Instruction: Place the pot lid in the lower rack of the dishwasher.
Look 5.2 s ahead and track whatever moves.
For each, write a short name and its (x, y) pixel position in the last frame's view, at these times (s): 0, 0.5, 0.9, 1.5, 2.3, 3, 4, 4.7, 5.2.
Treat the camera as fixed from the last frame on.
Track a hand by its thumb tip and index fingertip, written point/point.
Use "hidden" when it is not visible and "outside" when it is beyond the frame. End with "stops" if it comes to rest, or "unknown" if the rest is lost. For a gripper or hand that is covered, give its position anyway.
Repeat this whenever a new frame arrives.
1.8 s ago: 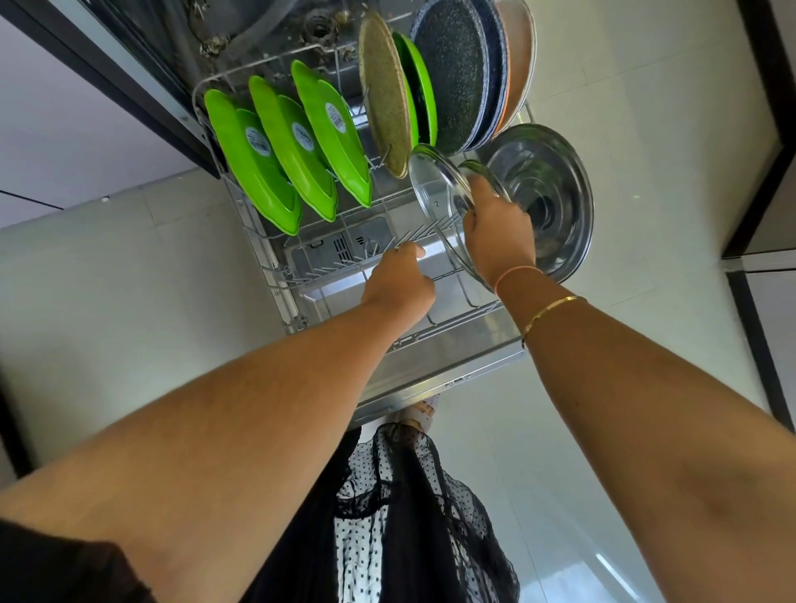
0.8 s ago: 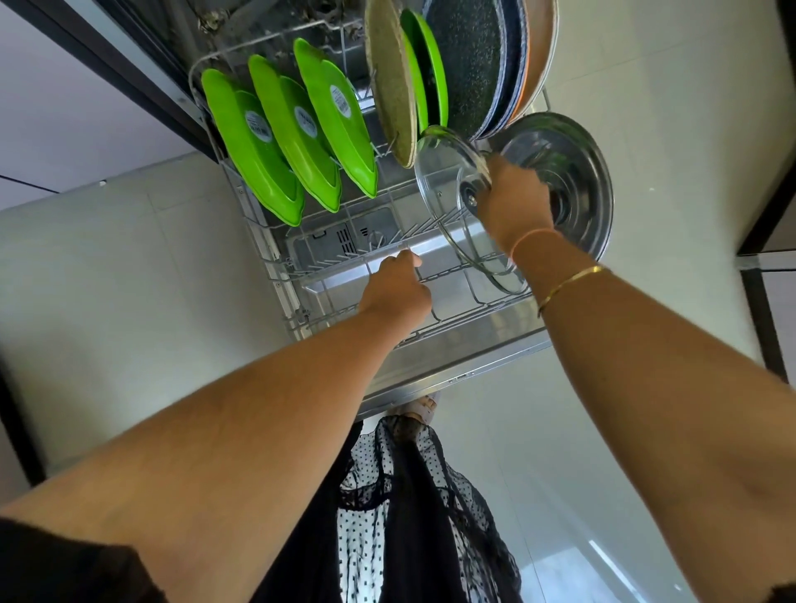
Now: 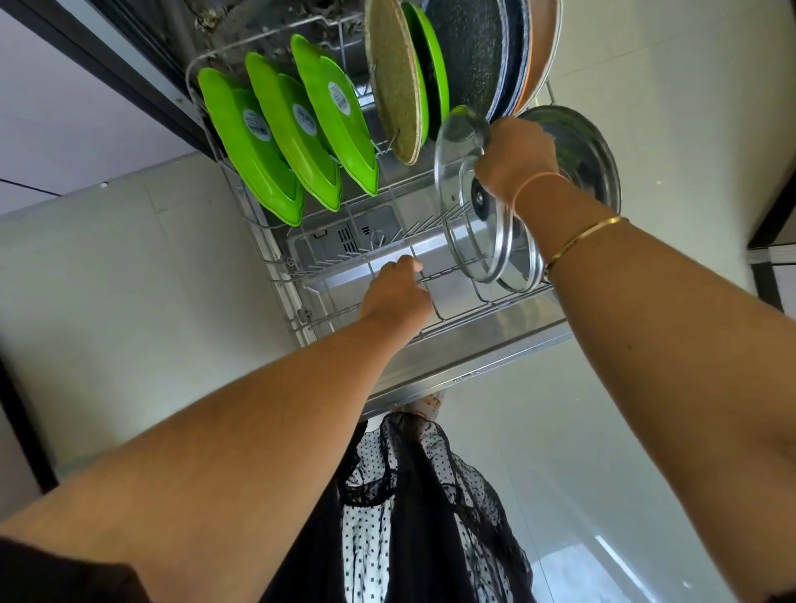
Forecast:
large glass pot lid: (473, 195) (477, 206) (474, 200) (468, 232) hidden hidden hidden hidden hidden
left hand: (415, 288)/(417, 258) (405, 296)/(409, 266) (402, 304)/(408, 272) (402, 304)/(406, 273) (222, 200)/(215, 118) unknown
right hand: (497, 153)/(498, 144) (500, 175)/(510, 166) (500, 172)/(505, 157) (503, 238)/(505, 214) (329, 119)/(315, 106) unknown

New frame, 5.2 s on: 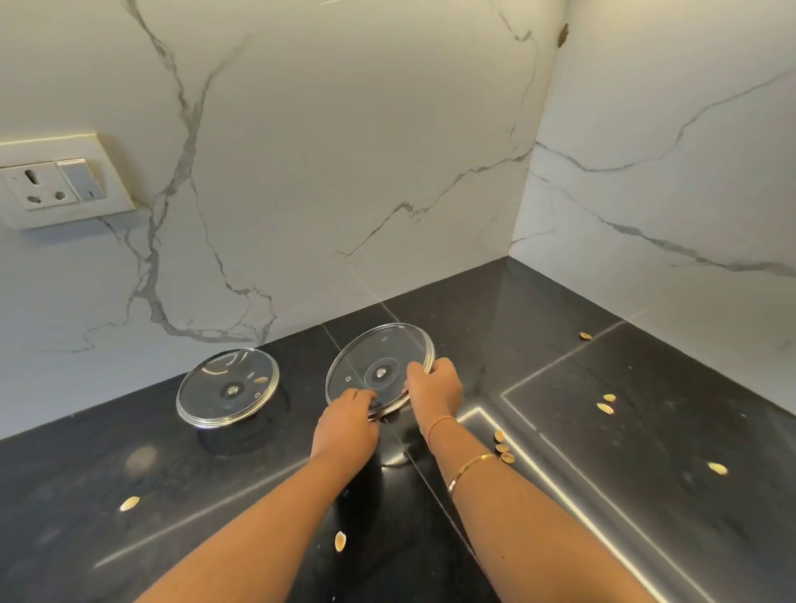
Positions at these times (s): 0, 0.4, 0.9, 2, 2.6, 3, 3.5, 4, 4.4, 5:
medium glass pot lid: (381, 369) (460, 479) hidden hidden hidden hidden hidden hidden hidden hidden
left hand: (376, 412)/(377, 387) (427, 542)/(451, 518) unknown
right hand: (415, 369)/(418, 374) (531, 500)/(534, 528) unknown

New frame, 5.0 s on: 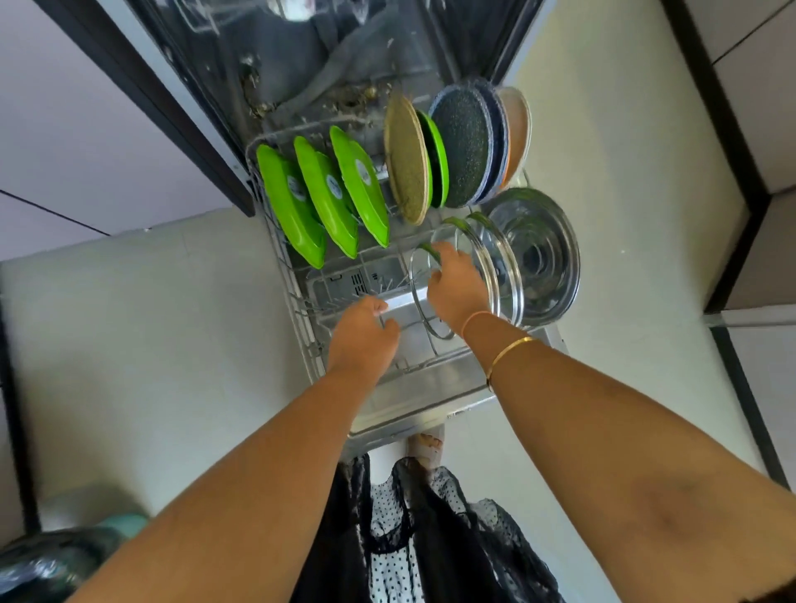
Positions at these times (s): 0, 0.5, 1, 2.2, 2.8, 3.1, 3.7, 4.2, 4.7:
left hand: (389, 315)/(385, 301) (30, 128)/(33, 95) unknown
right hand: (438, 274)/(435, 245) outside unknown

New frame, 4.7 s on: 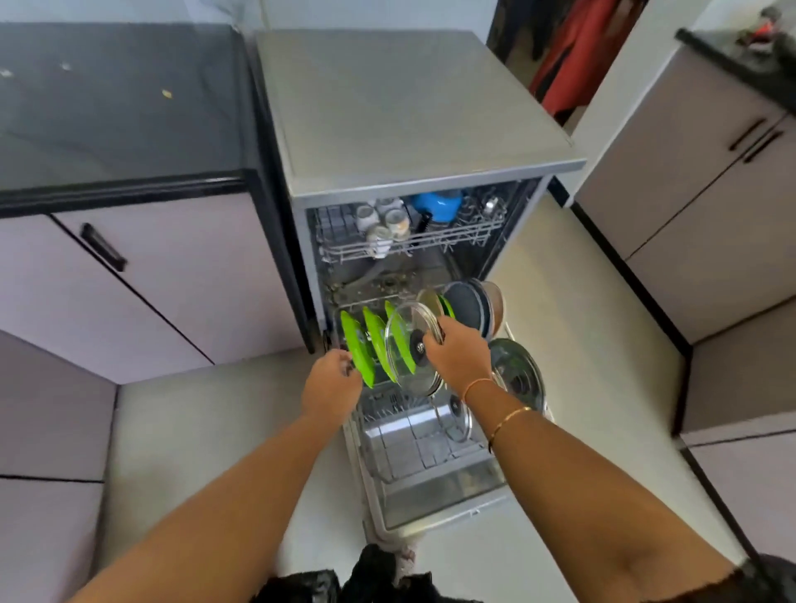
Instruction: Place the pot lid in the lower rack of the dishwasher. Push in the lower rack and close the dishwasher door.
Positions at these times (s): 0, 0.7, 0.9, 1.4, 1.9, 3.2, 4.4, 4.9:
small glass pot lid: (414, 349) (441, 394) (431, 396) (429, 403) (430, 409) (407, 295) stops
lower dishwasher wire rack: (435, 379) (435, 379) (435, 379) (435, 379) (435, 379) (435, 379) (406, 298) (395, 267)
left hand: (351, 369)/(350, 358) (397, 411)/(399, 402) (401, 417)/(402, 406) (401, 424)/(401, 415) (403, 426)/(403, 417) (459, 485)/(442, 448) (429, 373)/(420, 341) (407, 329)/(406, 303)
right hand: (427, 332)/(435, 343) (451, 388)/(456, 385) (443, 393)/(445, 388) (438, 403)/(438, 396) (440, 411)/(441, 404) (485, 478)/(467, 438) (427, 377)/(428, 340) (427, 335)/(413, 301)

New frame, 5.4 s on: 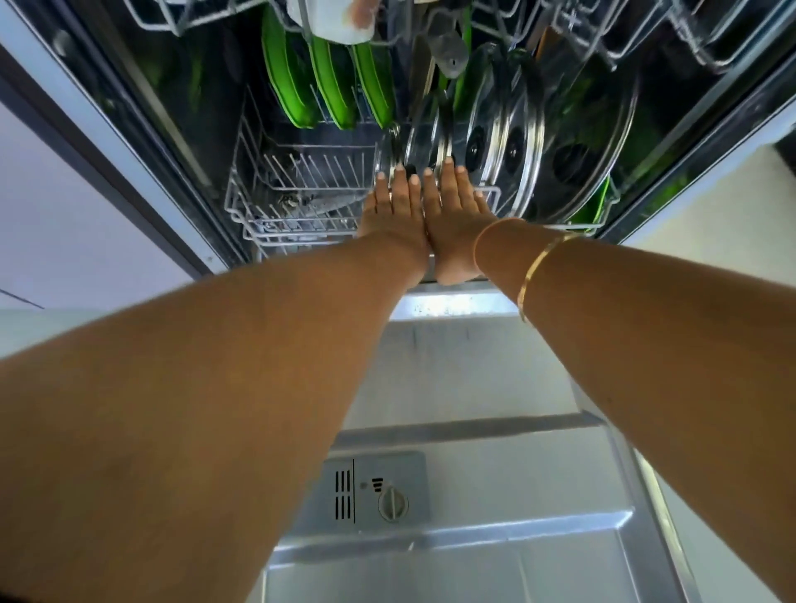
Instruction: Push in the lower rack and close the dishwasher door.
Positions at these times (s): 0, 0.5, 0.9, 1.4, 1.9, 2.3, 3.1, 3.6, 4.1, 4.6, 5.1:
lower dishwasher wire rack: (420, 124) (415, 174) (415, 174) (415, 174) (415, 174) (415, 174) (415, 174) hidden hidden hidden hidden
steel dishwasher door: (454, 510) (454, 510) (454, 510) (454, 510) (444, 525) (450, 540) outside hidden hidden hidden hidden
left hand: (402, 235)/(411, 167) (396, 339)/(394, 248) (405, 545)/(399, 449) outside outside outside unknown
right hand: (444, 258)/(430, 166) (456, 319)/(450, 226) (458, 549)/(458, 427) outside outside outside unknown

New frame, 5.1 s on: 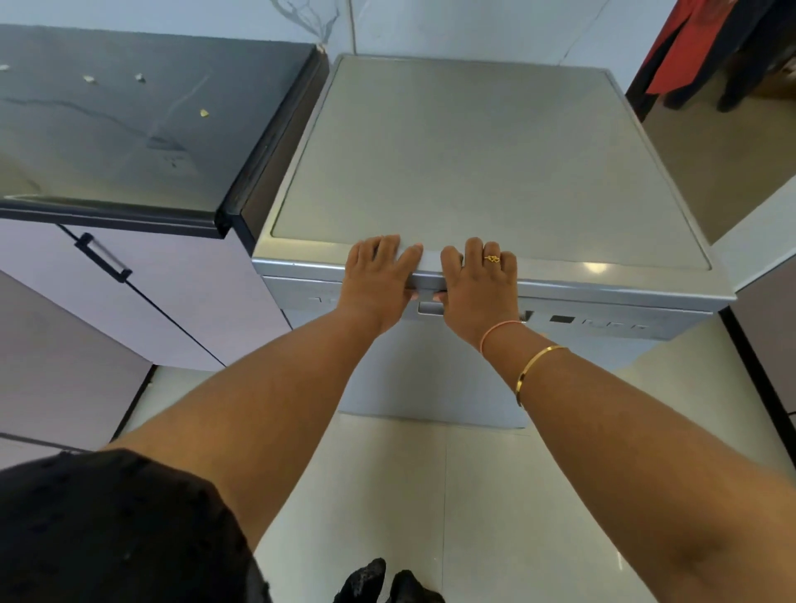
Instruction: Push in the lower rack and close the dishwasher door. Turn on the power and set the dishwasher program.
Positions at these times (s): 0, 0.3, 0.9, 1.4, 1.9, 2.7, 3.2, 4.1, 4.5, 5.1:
left hand: (411, 288)/(414, 241) (400, 256)/(393, 257) outside outside outside outside outside (322, 71)/(329, 39) (326, 232)/(338, 213) (313, 234)/(323, 231)
right hand: (447, 297)/(459, 263) (430, 263)/(440, 235) (343, 29)/(348, 28) outside outside outside outside (356, 67)/(357, 15) (351, 222)/(343, 225) (336, 261)/(337, 247)

